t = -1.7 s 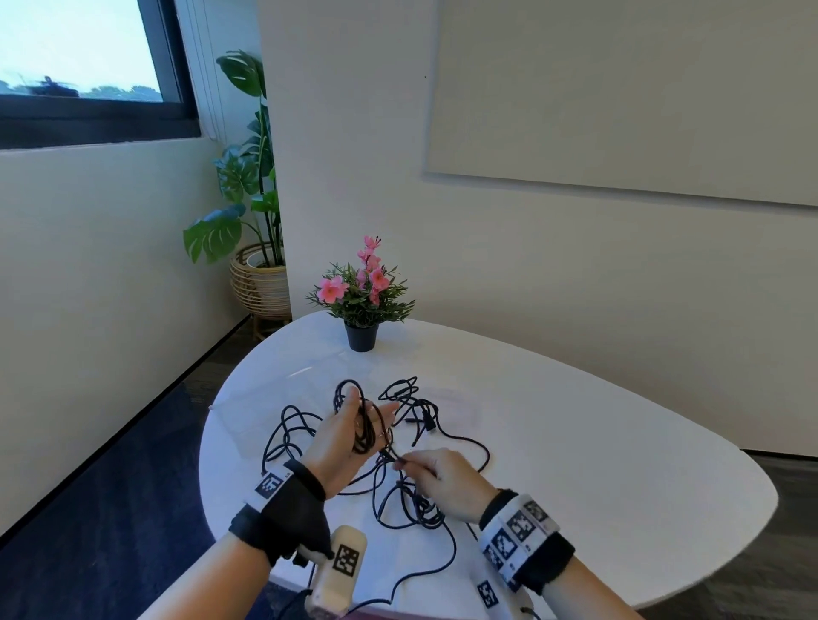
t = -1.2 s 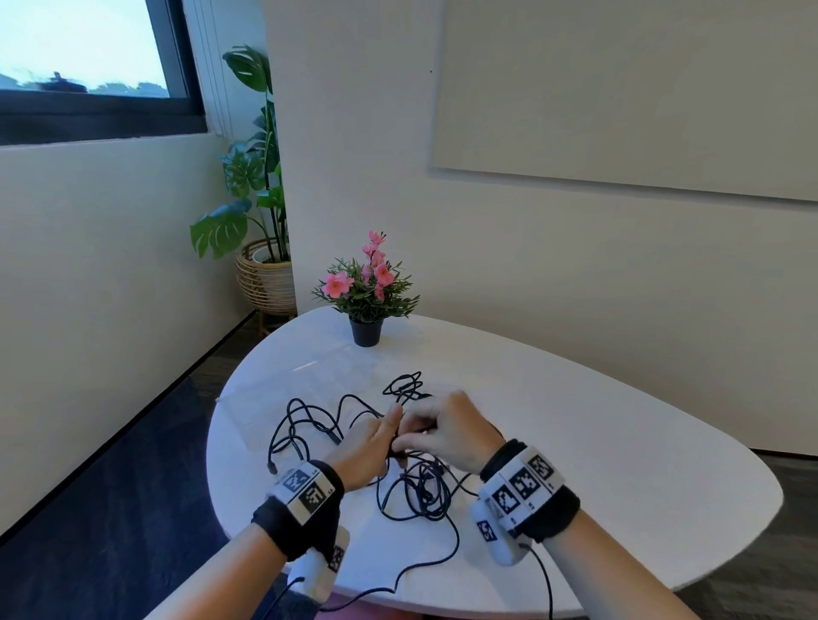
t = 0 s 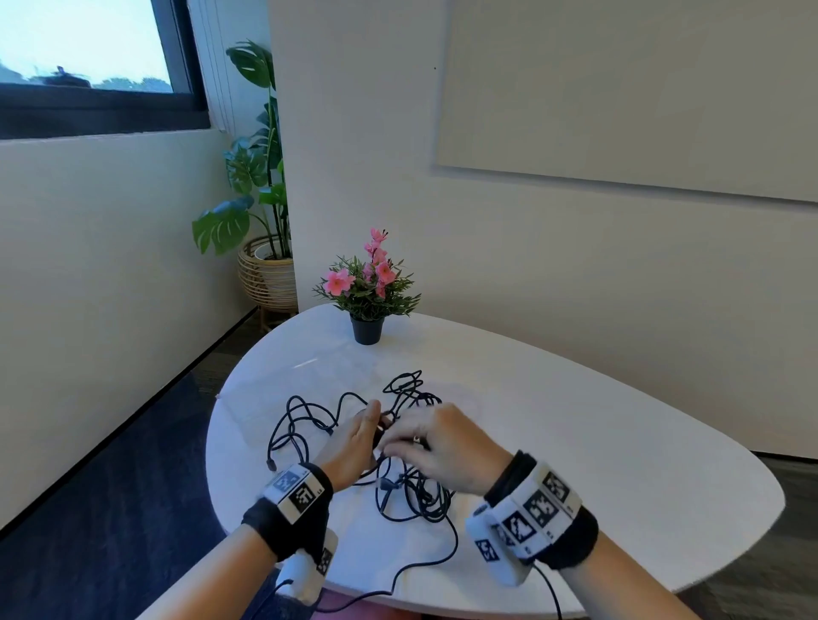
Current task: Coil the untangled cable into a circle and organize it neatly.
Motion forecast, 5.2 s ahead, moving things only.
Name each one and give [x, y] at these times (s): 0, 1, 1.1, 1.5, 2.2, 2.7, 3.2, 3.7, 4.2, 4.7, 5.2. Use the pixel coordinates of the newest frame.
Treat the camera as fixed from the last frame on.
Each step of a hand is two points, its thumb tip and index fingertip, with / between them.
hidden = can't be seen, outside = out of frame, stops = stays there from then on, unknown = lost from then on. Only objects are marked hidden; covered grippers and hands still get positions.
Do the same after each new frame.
black cable with silver USB plug: [380, 432] [357, 405] [338, 396] [366, 431] [385, 426] [390, 441] [378, 396] [380, 420] [410, 439] [364, 399] [395, 421]
left hand: [377, 394]/[393, 430] [359, 382]/[375, 407] [340, 375]/[357, 397] [371, 390]/[385, 427] [403, 408]/[392, 434] [412, 427]/[404, 449] [364, 365]/[368, 387] [380, 400]/[393, 425] [399, 399]/[395, 431] [341, 380]/[353, 395] [378, 385]/[381, 407]
right hand: [384, 443]/[377, 444] [401, 461]/[394, 447] [402, 471]/[394, 476] [356, 498]/[369, 508] [397, 395]/[384, 415] [408, 425]/[406, 424] [409, 410]/[407, 433] [371, 448]/[369, 455] [422, 406]/[409, 398] [411, 430]/[402, 432] [416, 400]/[409, 382]

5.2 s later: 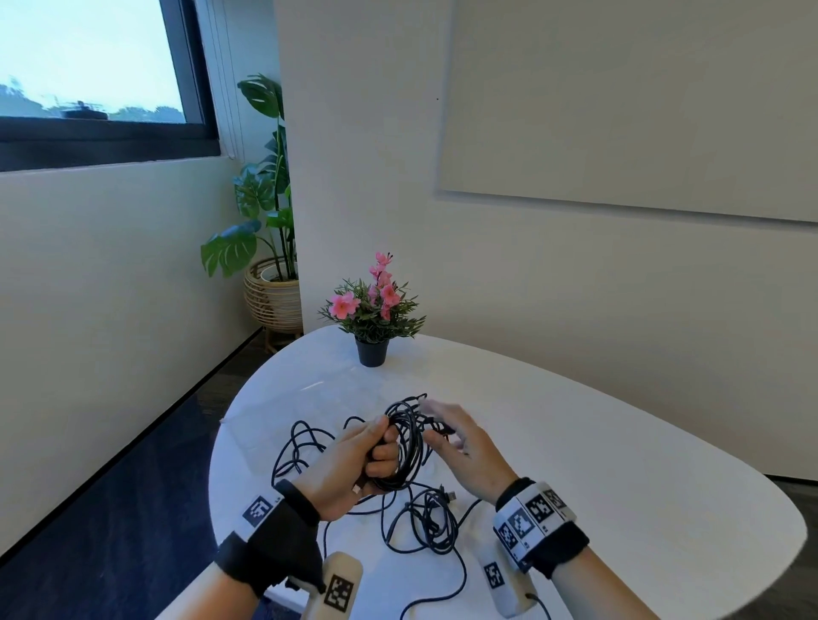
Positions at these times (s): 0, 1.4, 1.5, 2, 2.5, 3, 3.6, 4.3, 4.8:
black cable with silver USB plug: [401, 450] [404, 441] [406, 437] [407, 437] [398, 437] [395, 436] [423, 443] [426, 430] [414, 435]
left hand: [383, 413]/[387, 436] [411, 428]/[406, 436] [410, 421]/[413, 429] [412, 427]/[417, 426] [388, 419]/[408, 421] [394, 424]/[404, 415] [372, 440]/[378, 426] [411, 432]/[414, 424] [404, 430]/[398, 410]
right hand: [422, 428]/[415, 408] [409, 452]/[403, 451] [410, 447]/[404, 444] [407, 448]/[407, 450] [393, 451]/[400, 446] [388, 443]/[403, 443] [421, 440]/[429, 445] [422, 434]/[429, 435] [412, 447]/[415, 442]

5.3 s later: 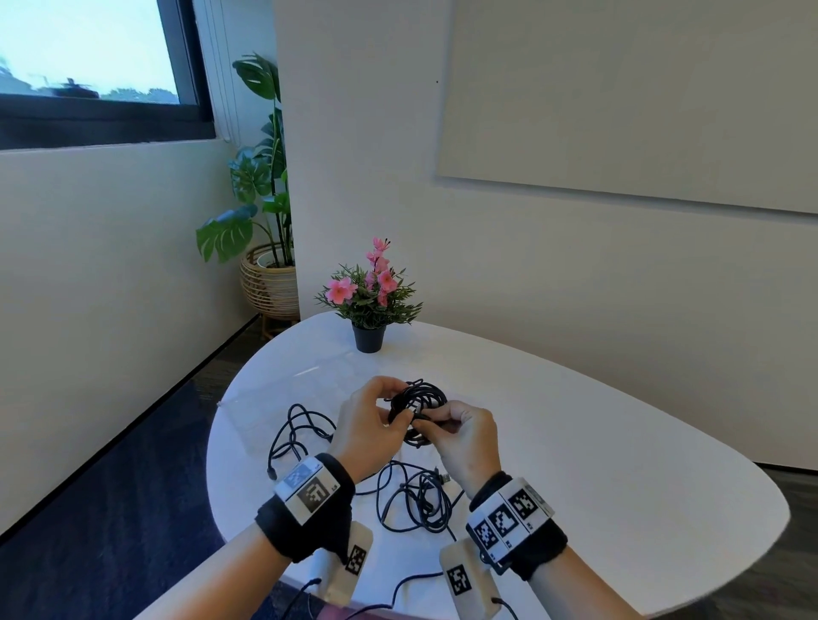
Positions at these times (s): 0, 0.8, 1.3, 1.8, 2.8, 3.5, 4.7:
black cable with silver USB plug: [419, 412] [412, 415] [418, 410] [420, 428] [428, 433] [411, 422] [433, 446]
left hand: [408, 410]/[408, 387] [410, 416]/[417, 399] [410, 409]/[415, 391] [399, 404]/[402, 404] [426, 419]/[415, 411] [401, 393]/[408, 388] [423, 436]/[431, 429]
right hand: [412, 424]/[420, 416] [409, 429]/[431, 422] [410, 411]/[451, 414] [416, 418]/[446, 416] [430, 405]/[417, 408] [416, 403]/[412, 389] [446, 404]/[442, 407]

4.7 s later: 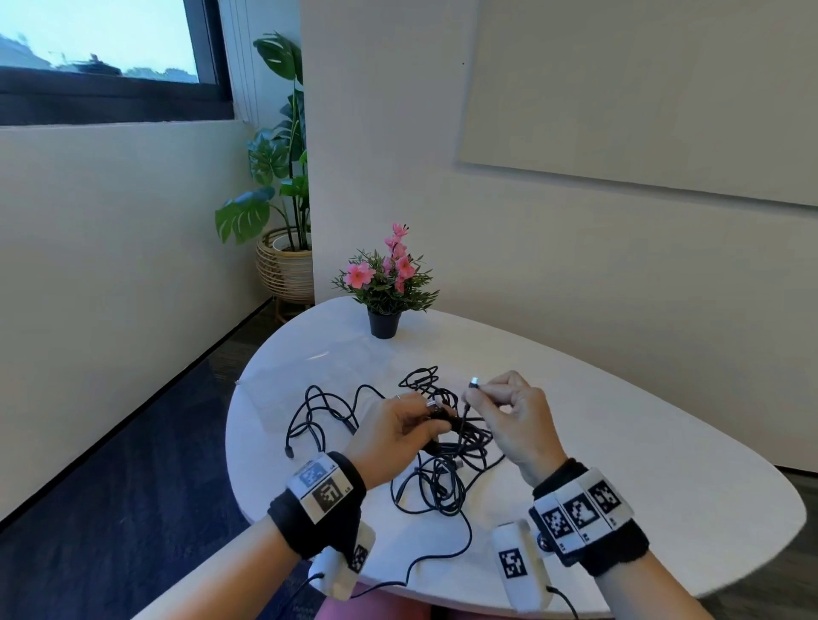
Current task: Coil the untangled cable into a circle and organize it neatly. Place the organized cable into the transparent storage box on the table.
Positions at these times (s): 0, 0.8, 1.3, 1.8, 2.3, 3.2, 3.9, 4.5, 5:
black cable with silver USB plug: [452, 431] [425, 412] [418, 407] [414, 423] [401, 395] [368, 339] [373, 361] [372, 359] [379, 363]
left hand: [443, 421]/[450, 414] [410, 390]/[411, 370] [399, 383]/[402, 378] [400, 400]/[403, 398] [341, 439]/[345, 429] [261, 458]/[265, 442] [279, 452]/[270, 439] stops
right hand: [466, 391]/[462, 392] [413, 412]/[421, 377] [421, 410]/[422, 398] [415, 407]/[412, 398] [397, 380]/[403, 384] [366, 330]/[371, 334] [362, 357]/[373, 348] [370, 362]/[377, 349] [352, 351]/[363, 353]

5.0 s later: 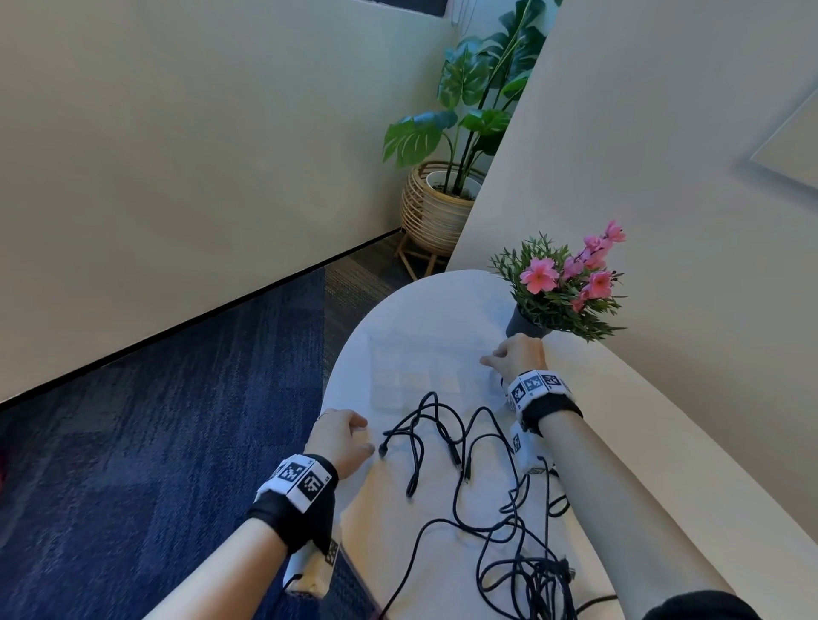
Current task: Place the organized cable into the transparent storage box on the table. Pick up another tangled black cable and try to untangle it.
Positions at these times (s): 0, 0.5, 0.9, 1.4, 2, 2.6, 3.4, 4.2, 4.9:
long tangled black cable: [550, 490] [550, 490] [550, 490] [550, 490] [550, 490] [564, 471] [621, 546] [652, 586] outside
loosely looped black cable: [530, 579] [530, 579] [530, 579] [530, 579] [530, 579] [530, 579] outside hidden hidden
left hand: [368, 438]/[363, 417] [367, 440]/[364, 418] [370, 443]/[365, 417] [376, 456]/[371, 418] [378, 460]/[372, 416] [387, 477]/[377, 442] [467, 470]/[461, 474] [593, 582]/[587, 581] [685, 541]/[692, 532]
right hand: [484, 358]/[495, 365] [511, 373]/[508, 371] [517, 387]/[517, 394] [516, 384]/[517, 388] [540, 374]/[539, 363] [520, 500]/[515, 492] outside outside [722, 573]/[688, 576]

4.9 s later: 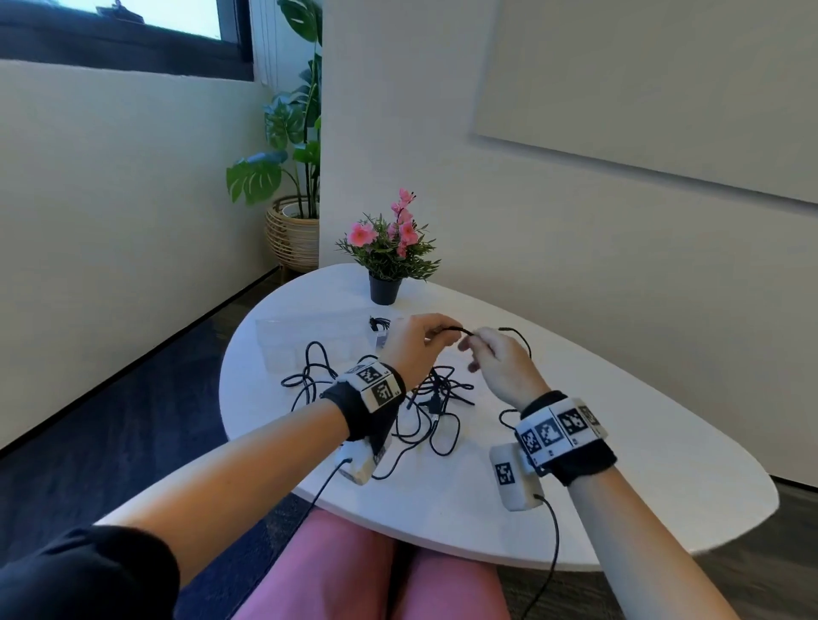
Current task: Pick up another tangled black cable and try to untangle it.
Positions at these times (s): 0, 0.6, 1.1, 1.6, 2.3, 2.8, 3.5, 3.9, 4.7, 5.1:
long tangled black cable: [440, 380] [452, 375] [421, 344] [442, 364] [523, 365] [477, 364] [504, 353] [514, 351] [486, 344] [484, 340]
left hand: [454, 331]/[459, 327] [449, 371]/[451, 374] [412, 329]/[416, 329] [445, 343]/[451, 340] [364, 350]/[364, 356] [465, 347]/[479, 341] [425, 346]/[438, 325] [466, 357]/[459, 355] [445, 327]/[447, 322] [458, 357]/[473, 329]
right hand: [470, 334]/[459, 347] [635, 275]/[611, 275] [700, 305]/[677, 300] [458, 350]/[452, 341] [577, 328]/[568, 325] [513, 334]/[506, 338] [538, 309]/[529, 330] [588, 285]/[573, 296] [489, 344]/[476, 341] [490, 333]/[480, 347]

